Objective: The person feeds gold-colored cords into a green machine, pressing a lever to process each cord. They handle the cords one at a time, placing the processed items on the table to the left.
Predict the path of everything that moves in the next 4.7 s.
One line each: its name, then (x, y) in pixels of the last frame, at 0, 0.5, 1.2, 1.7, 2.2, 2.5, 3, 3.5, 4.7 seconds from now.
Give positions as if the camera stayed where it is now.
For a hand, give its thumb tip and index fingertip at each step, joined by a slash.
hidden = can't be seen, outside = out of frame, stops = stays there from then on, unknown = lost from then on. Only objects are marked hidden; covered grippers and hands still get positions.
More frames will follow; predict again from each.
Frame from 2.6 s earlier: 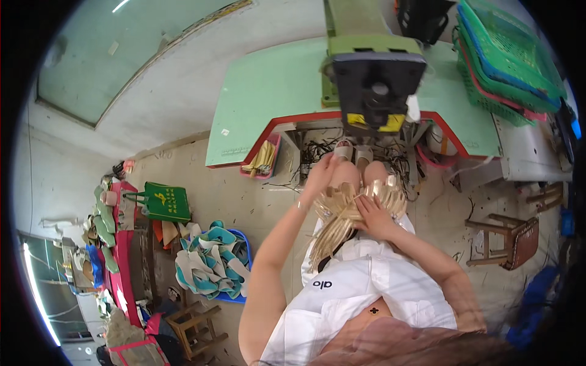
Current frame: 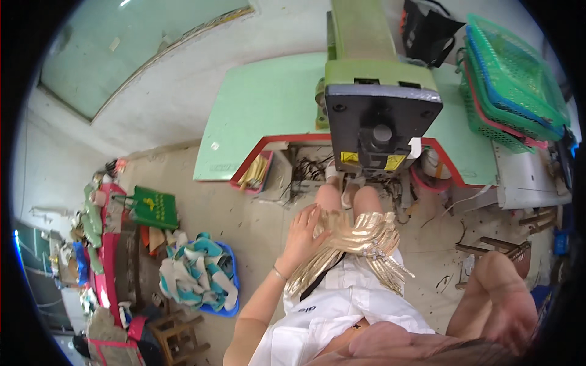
bundle of gold straps: (353, 242) (358, 239) (335, 243) (336, 239) (362, 220) stops
gold T-shaped strap: hidden hidden hidden hidden (366, 204) (382, 184) (361, 186) (341, 181) (338, 182)
left hand: (326, 230)/(318, 209) (312, 236)/(308, 223) (324, 231)/(314, 219) (328, 251)/(325, 244) (347, 207)/(352, 215) (363, 189)/(370, 204) (339, 186)/(347, 198) (302, 153)/(305, 168) (344, 188)/(352, 195)
right hand: outside/(499, 360) (431, 147)/(422, 141) (352, 241)/(353, 236) (345, 242)/(344, 235) (385, 208)/(383, 202) (399, 170)/(396, 160) (388, 168)/(380, 156) (406, 171)/(393, 149) (381, 181)/(368, 157)

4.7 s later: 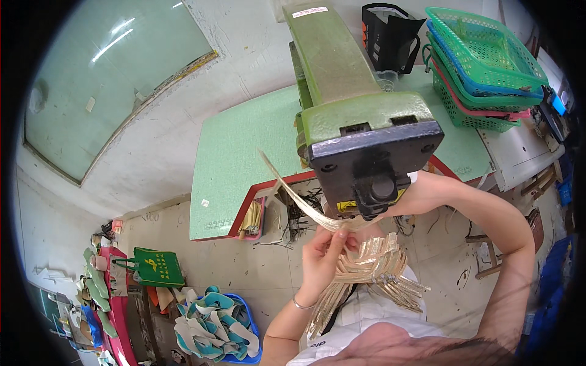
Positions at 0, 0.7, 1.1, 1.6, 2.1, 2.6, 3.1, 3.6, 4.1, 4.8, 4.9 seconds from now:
gold T-shaped strap: (334, 225) (348, 254) (375, 265) (385, 228) (386, 216) (354, 221) (352, 222) (385, 211) (363, 217) (337, 228) (335, 228)
left hand: (342, 230)/(351, 234) (319, 249)/(325, 263) (371, 259)/(375, 280) (365, 243)/(371, 242) (363, 224)/(369, 240) (334, 233)/(344, 245) (348, 227)/(343, 227) (340, 234)/(340, 232) (347, 230)/(348, 228) (298, 249)/(305, 252) (298, 249)/(303, 250)
right hand: (379, 216)/(361, 193) (409, 134)/(394, 161) (382, 271)/(371, 242) (405, 210)/(394, 240) (404, 217)/(409, 233) (378, 219)/(378, 227) (368, 218)/(362, 196) (409, 192)/(392, 213) (407, 207)/(392, 195) (371, 221)/(368, 225) (367, 222)/(364, 224)

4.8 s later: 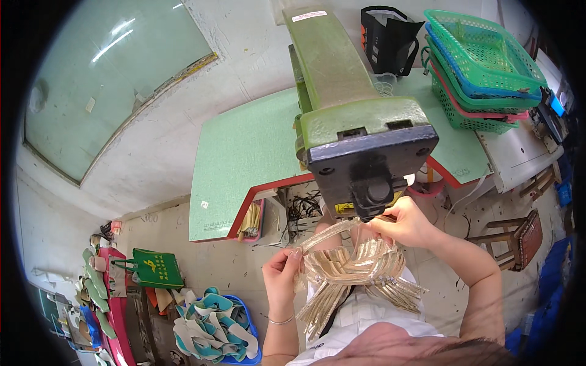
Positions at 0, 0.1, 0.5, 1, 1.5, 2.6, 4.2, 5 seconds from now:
gold T-shaped strap: (334, 231) (332, 231) (355, 229) (334, 235) (249, 158) stops
gold T-shaped strap: hidden hidden hidden hidden hidden (380, 224) (335, 227) (341, 242)
left hand: (297, 251)/(304, 254) (296, 251)/(302, 252) (347, 231)/(345, 231) (313, 249)/(321, 253) (251, 147)/(242, 145) (365, 233)/(369, 251) (380, 238)/(384, 229) (338, 252)/(349, 260)
right hand: (369, 224)/(366, 228) (365, 224)/(362, 226) (365, 222)/(369, 219) (361, 230)/(360, 240) (344, 286)/(344, 278) (396, 215)/(396, 206) (378, 215)/(363, 200) (354, 265)/(344, 243)

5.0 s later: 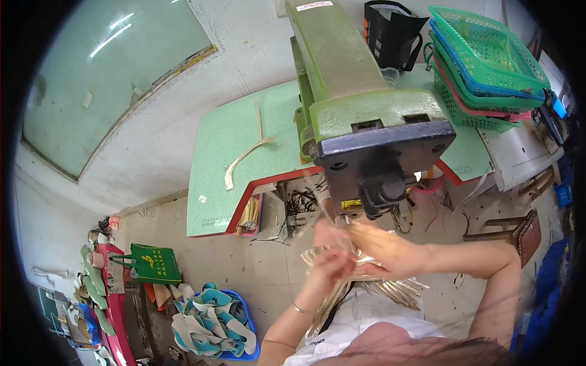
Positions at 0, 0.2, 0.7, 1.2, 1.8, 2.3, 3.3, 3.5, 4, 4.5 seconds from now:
gold T-shaped strap: (343, 238) (371, 242) (390, 213) (373, 219) (348, 223) (382, 212) (339, 226) (336, 225) (360, 223) (339, 245)
left hand: (340, 248)/(350, 256) (365, 256)/(370, 242) (366, 225)/(372, 233) (352, 228)/(358, 236) (344, 223)/(341, 221) (342, 231)/(342, 232) (306, 244)/(316, 247) (300, 243)/(310, 244) (348, 227)/(348, 230) (324, 251)/(326, 253)
right hand: (356, 262)/(347, 240) (388, 252)/(380, 249) (409, 203)/(414, 226) (395, 213)/(395, 225) (368, 216)/(363, 198) (406, 195)/(392, 207) (377, 217)/(373, 222) (366, 220)/(365, 223) (380, 219)/(385, 220) (364, 241)/(356, 233)

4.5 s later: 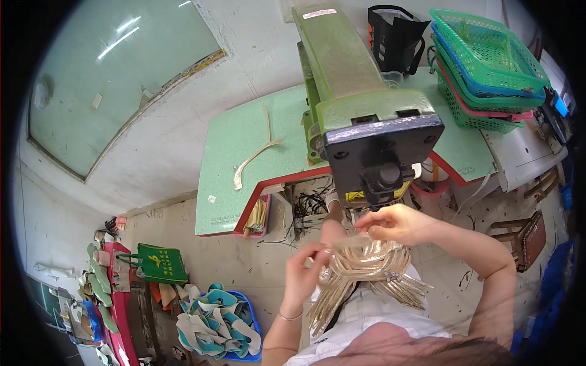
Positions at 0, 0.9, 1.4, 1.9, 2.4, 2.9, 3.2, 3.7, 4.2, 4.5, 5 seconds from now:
gold T-shaped strap: (343, 242) (353, 222) (258, 145) (255, 152) stops
gold T-shaped strap: hidden hidden hidden hidden (346, 264) (384, 215) (363, 219) (342, 217) (341, 219) (352, 217) (339, 218)
left hand: (329, 249)/(331, 250) (339, 226)/(338, 226) (244, 154)/(245, 154) (301, 195)/(296, 185) (335, 264)/(334, 262) (363, 221)/(370, 225) (339, 224)/(345, 229) (296, 194)/(301, 198) (378, 232)/(384, 232) (375, 216)/(393, 226) (377, 219)/(388, 219)
right hand: (367, 237)/(360, 231) (369, 218)/(370, 224) (374, 246)/(373, 242) (357, 280)/(358, 266) (358, 281)/(359, 278) (396, 197)/(390, 183) (389, 198)/(383, 187) (401, 193)/(400, 180) (391, 202)/(390, 195) (400, 199)/(397, 192) (383, 209)/(367, 191)

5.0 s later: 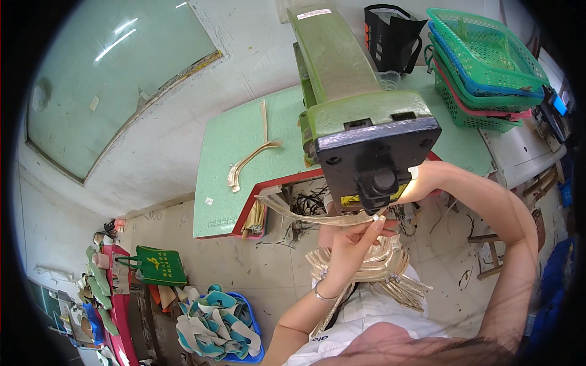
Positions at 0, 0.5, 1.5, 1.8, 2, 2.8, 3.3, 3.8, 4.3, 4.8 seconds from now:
gold T-shaped strap: (337, 220) (334, 221) (391, 214) (386, 214) (369, 219) (356, 217) (359, 217) (353, 221) (339, 226) (360, 223)
left hand: (375, 221)/(387, 220) (334, 227)/(344, 232) (370, 222)/(379, 230) (363, 221)/(374, 230) (349, 227)/(361, 233) (353, 225)/(350, 231) (351, 224)/(354, 228) (336, 233)/(343, 234) (306, 246)/(313, 246) (352, 226)/(353, 230)
right hand: (382, 211)/(366, 193) (376, 216)/(366, 191) (408, 208)/(417, 230) (404, 212)/(409, 230) (389, 214)/(396, 229) (384, 209)/(380, 184) (423, 175)/(411, 205) (398, 201)/(394, 206) (371, 219)/(371, 225) (377, 217)/(388, 223)

